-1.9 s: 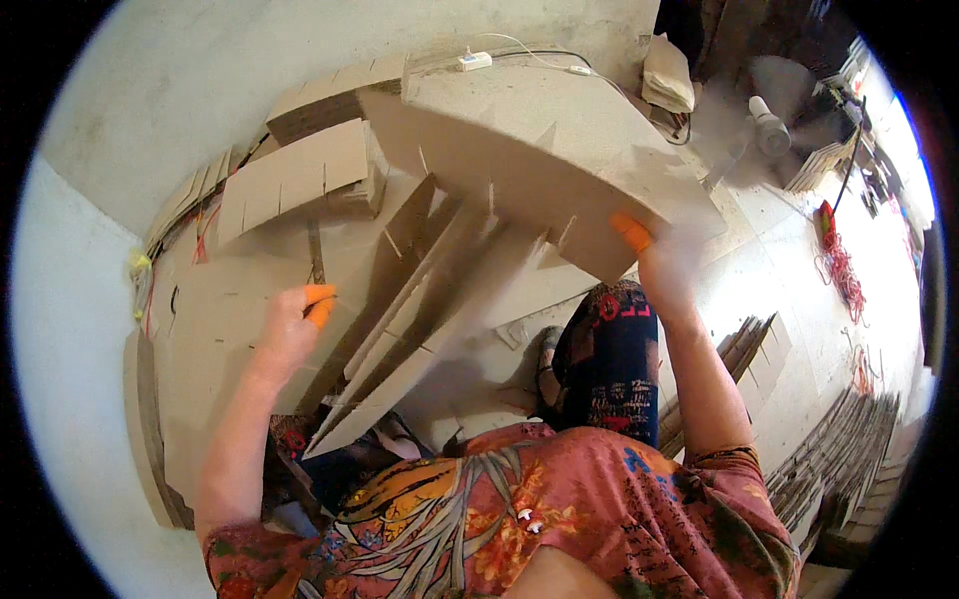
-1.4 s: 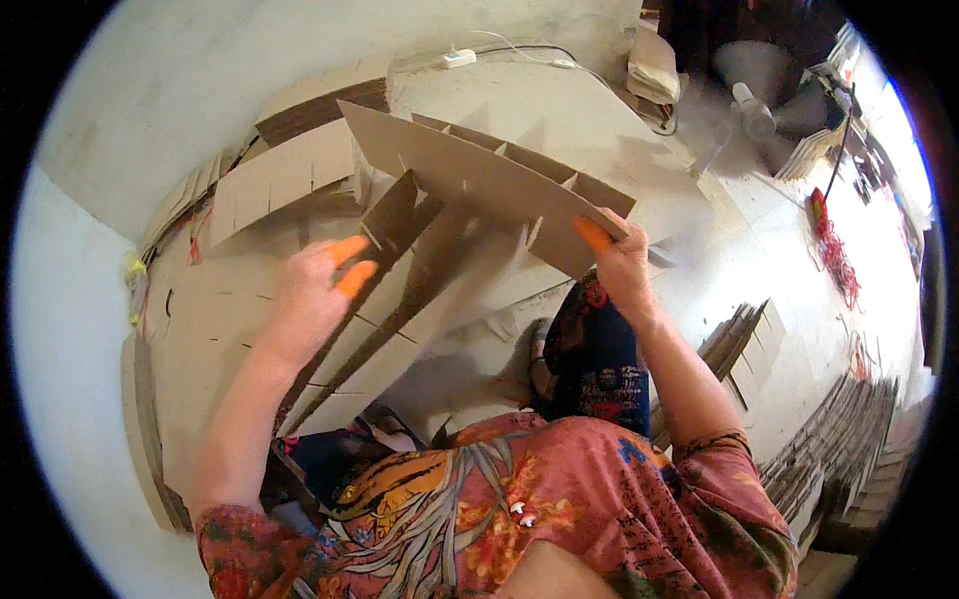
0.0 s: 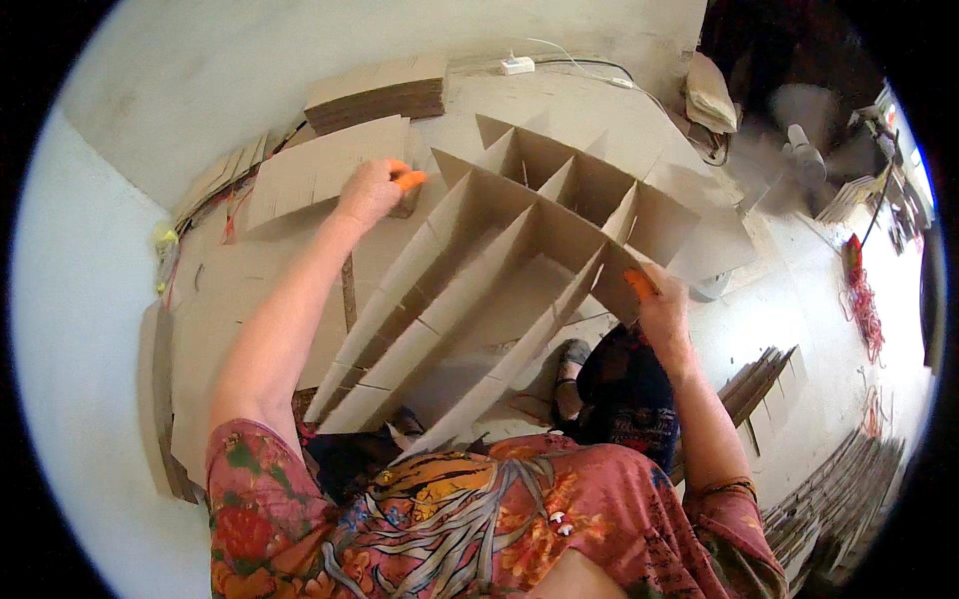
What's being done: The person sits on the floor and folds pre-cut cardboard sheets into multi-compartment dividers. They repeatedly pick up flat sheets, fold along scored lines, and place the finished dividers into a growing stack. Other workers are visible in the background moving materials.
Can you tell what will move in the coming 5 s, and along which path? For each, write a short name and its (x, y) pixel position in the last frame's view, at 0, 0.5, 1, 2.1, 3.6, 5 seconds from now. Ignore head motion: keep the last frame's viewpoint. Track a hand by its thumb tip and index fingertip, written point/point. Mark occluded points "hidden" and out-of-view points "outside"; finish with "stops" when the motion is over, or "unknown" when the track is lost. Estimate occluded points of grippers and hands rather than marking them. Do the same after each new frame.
cardboard grid divider: (487, 277) (476, 265) (476, 265) (486, 298) (517, 220) (506, 232)
slotted cardboard strip: (542, 225) (577, 138) stops
slotted cardboard strip: (318, 172) (319, 171) (450, 163) (486, 244) (540, 213) (534, 185)
slotted cardboard strip: hidden hidden (306, 175) (306, 175) (320, 168) (485, 230)
left hand: (420, 182)/(399, 189) (373, 169)/(371, 158) (464, 214)/(489, 195) (461, 267)/(452, 227) (360, 181)/(356, 181) (386, 188)/(384, 182)
right hand: (626, 282)/(623, 270) (625, 237)/(647, 204) (608, 210)/(587, 196) (597, 310)/(583, 249) (606, 259)/(581, 209) (579, 302)/(578, 285)

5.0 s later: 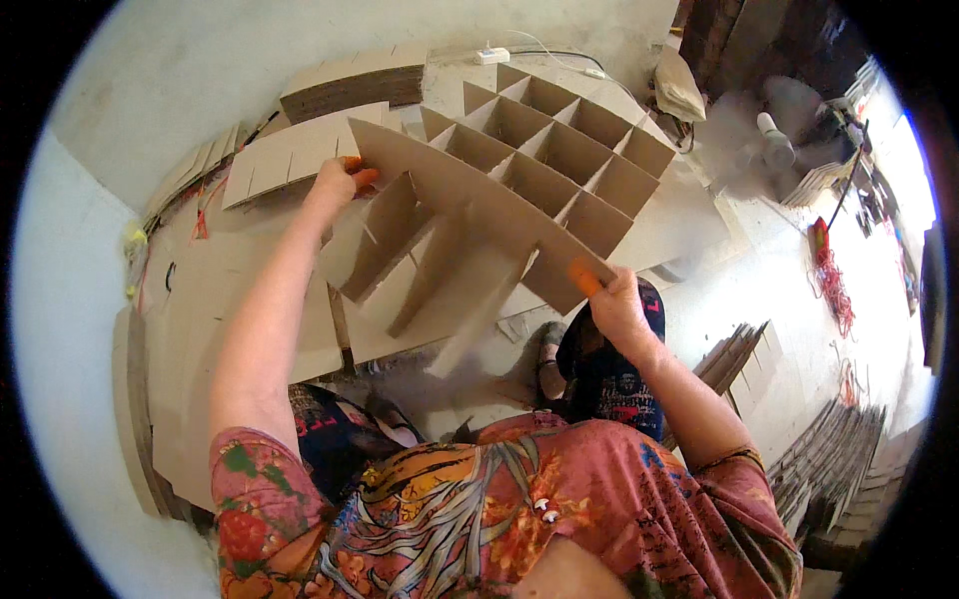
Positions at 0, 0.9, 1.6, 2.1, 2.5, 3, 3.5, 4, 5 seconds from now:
cardboard grid divider: (502, 210) (507, 192) (501, 184) (501, 178) (501, 178) (501, 178) (548, 177) (571, 189) (870, 312)
slotted cardboard strip: (479, 210) (487, 215) (503, 206) (509, 207) (509, 207) (509, 207) (509, 207) (509, 207) hidden
slotted cardboard strip: (292, 157) (292, 157) (307, 151) (365, 117) (472, 171) (465, 240) (455, 257) (476, 274) hidden
left hand: (377, 170)/(373, 165) (420, 210)/(413, 177) (361, 163)/(356, 145) (382, 161)/(393, 136) (369, 146)/(341, 115) (362, 189)/(359, 179) (377, 229)/(382, 212) (394, 235)/(397, 213) (475, 343)/(471, 330)
right hand: (574, 275)/(571, 260) (606, 275)/(574, 220) (594, 245)/(571, 204) (562, 197)/(560, 172) (611, 230)/(603, 210) (560, 306)/(559, 285) (551, 293)/(516, 241) (588, 217)/(631, 184) (823, 397)/(852, 371)

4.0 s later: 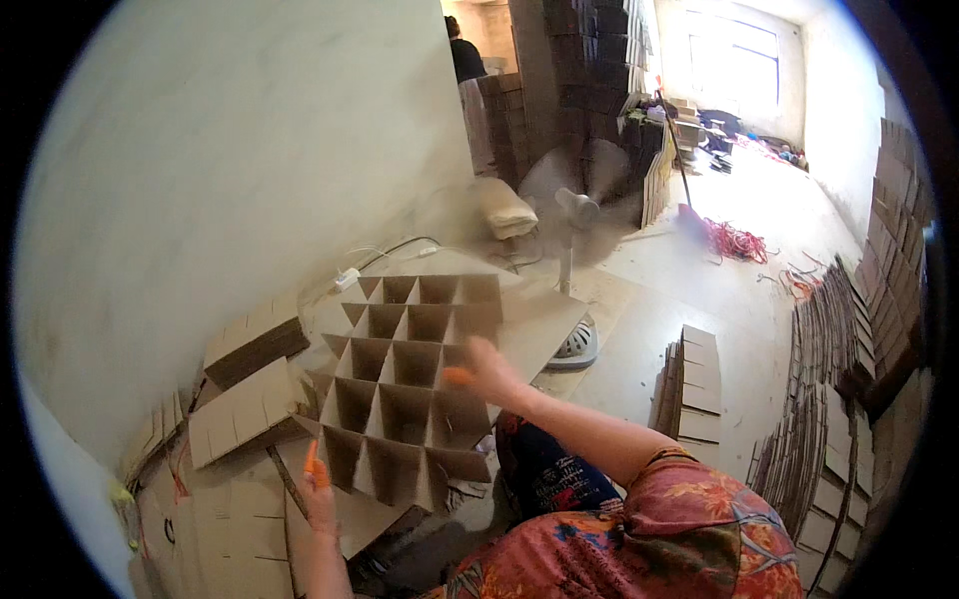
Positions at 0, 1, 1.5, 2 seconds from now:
cardboard grid divider: (412, 374) (701, 253) (691, 424) (699, 407)
left hand: (316, 461)/(314, 445) (431, 514)/(425, 507) (429, 491)/(422, 486) (448, 512)/(443, 510)
right hand: (442, 383)/(461, 339) (713, 348)/(719, 307) (665, 467)/(672, 459) (591, 448)/(595, 445)

